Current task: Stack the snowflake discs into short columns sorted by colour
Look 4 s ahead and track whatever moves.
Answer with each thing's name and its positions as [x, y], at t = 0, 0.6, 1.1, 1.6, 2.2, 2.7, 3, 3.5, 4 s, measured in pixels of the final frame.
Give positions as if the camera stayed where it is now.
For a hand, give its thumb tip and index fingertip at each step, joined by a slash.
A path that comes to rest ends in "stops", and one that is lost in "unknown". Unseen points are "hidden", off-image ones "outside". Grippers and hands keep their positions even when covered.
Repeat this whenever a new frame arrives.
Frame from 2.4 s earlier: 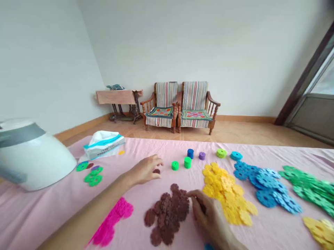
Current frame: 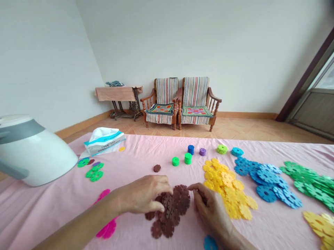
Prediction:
brown snowflake disc: hidden [168, 200] [156, 165] [157, 167] [155, 169] [155, 169] [155, 169] hidden hidden
brown snowflake disc: hidden hidden hidden hidden hidden [146, 210] [144, 177] [155, 167] [156, 170]
left hand: [165, 211]/[173, 202] [168, 206]/[169, 205] [153, 168]/[157, 166] [154, 171]/[157, 169] [150, 214]/[154, 205] [145, 218]/[150, 217] [146, 182]/[151, 179] [155, 172]/[160, 172] [154, 172]/[163, 171]
right hand: [193, 190]/[188, 188] [193, 192]/[188, 189] [193, 191]/[187, 189] [192, 191]/[187, 190] [192, 192]/[188, 189] [199, 203]/[197, 195] [203, 201]/[201, 192] [201, 201]/[199, 194] [201, 200]/[198, 195]

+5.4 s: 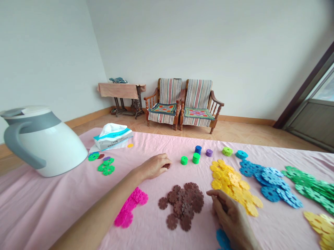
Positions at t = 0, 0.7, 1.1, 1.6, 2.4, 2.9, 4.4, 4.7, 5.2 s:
brown snowflake disc: hidden hidden hidden hidden [171, 199] [166, 164] stops
left hand: [167, 168]/[170, 170] [156, 170]/[161, 155] [156, 178]/[161, 155] [157, 177]/[162, 156] [151, 167]/[155, 165] [151, 168]/[155, 166] [156, 172]/[163, 172] [155, 173]/[160, 174] [155, 173]/[160, 174]
right hand: [212, 197]/[207, 193] [199, 195]/[193, 192] [178, 181]/[168, 167] [179, 179]/[171, 170] [171, 203]/[174, 202] [167, 165]/[168, 166] [173, 169]/[171, 165] [167, 172]/[165, 160] [167, 170]/[165, 166]

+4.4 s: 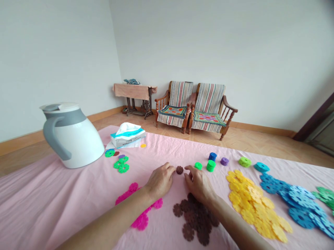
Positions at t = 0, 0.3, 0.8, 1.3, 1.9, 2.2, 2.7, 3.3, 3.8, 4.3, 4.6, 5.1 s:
brown snowflake disc: [177, 210] [177, 210] [177, 210] [177, 210] [178, 210] [176, 181] [180, 167] [181, 167] [183, 168] [183, 168] hidden hidden
brown snowflake disc: hidden hidden hidden hidden hidden hidden hidden [188, 206] [188, 206] [189, 205] [182, 165] [181, 166]
left hand: [171, 175]/[177, 176] [169, 176]/[174, 177] [169, 176]/[174, 178] [169, 176]/[176, 176] [178, 220]/[182, 215] [175, 187]/[180, 186] [180, 170]/[182, 169] [180, 170]/[183, 167] [187, 216]/[195, 210] [186, 214]/[194, 210] [182, 171]/[184, 167] [180, 171]/[182, 167]
right hand: [187, 174]/[184, 169] [181, 176]/[178, 163] [180, 174]/[178, 169] [187, 173]/[185, 165] [217, 198]/[212, 193] [220, 197]/[214, 194] [219, 198]/[213, 196] stops

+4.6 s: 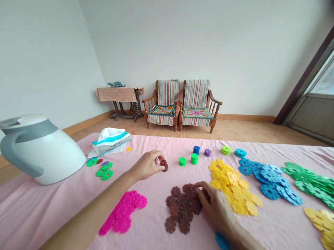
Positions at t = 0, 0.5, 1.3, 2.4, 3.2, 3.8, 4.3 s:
brown snowflake disc: [176, 192] [176, 192] [176, 191] [164, 164] stops
left hand: [164, 169]/[165, 165] [164, 169]/[165, 166] [175, 198]/[183, 193] [163, 168]/[166, 168] [164, 168]/[166, 168] [177, 198]/[183, 196] [171, 193]/[177, 192]

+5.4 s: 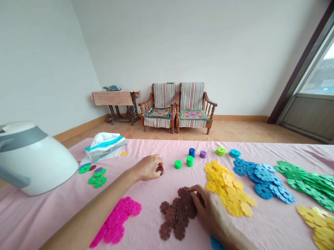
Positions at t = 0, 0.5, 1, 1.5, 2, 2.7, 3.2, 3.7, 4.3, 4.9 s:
brown snowflake disc: [165, 207] [165, 207] [167, 209] [159, 168] [160, 168] [160, 169] [160, 169] hidden hidden hidden
brown snowflake disc: hidden hidden hidden [165, 208] [165, 208] [165, 208] [164, 209] [158, 164] [160, 168] [160, 169]
left hand: [158, 171]/[162, 172] [163, 218]/[172, 209] [167, 221]/[171, 214] [159, 170]/[159, 167] [159, 171]/[160, 167] [158, 193]/[162, 190] [159, 215]/[167, 210] [158, 168]/[159, 164] [160, 172]/[161, 169] [166, 217]/[172, 209]

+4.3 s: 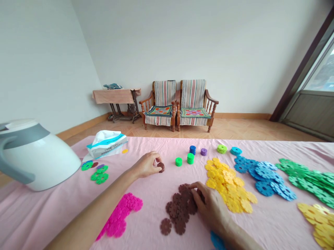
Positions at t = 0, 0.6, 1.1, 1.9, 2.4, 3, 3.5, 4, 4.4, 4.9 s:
brown snowflake disc: [170, 208] [170, 208] [169, 205] [160, 165] [161, 166] [161, 166] [161, 166] [161, 166] hidden hidden
brown snowflake disc: hidden hidden hidden hidden [174, 208] [176, 210] [169, 193] [171, 194] [161, 164] [161, 165]
left hand: [160, 169]/[162, 166] [167, 213]/[173, 205] [167, 213]/[173, 206] [160, 169]/[161, 166] [165, 179]/[167, 175] [174, 219]/[182, 210] [173, 200]/[179, 198] [169, 204]/[176, 199] [161, 168]/[163, 165] [160, 168]/[163, 166]

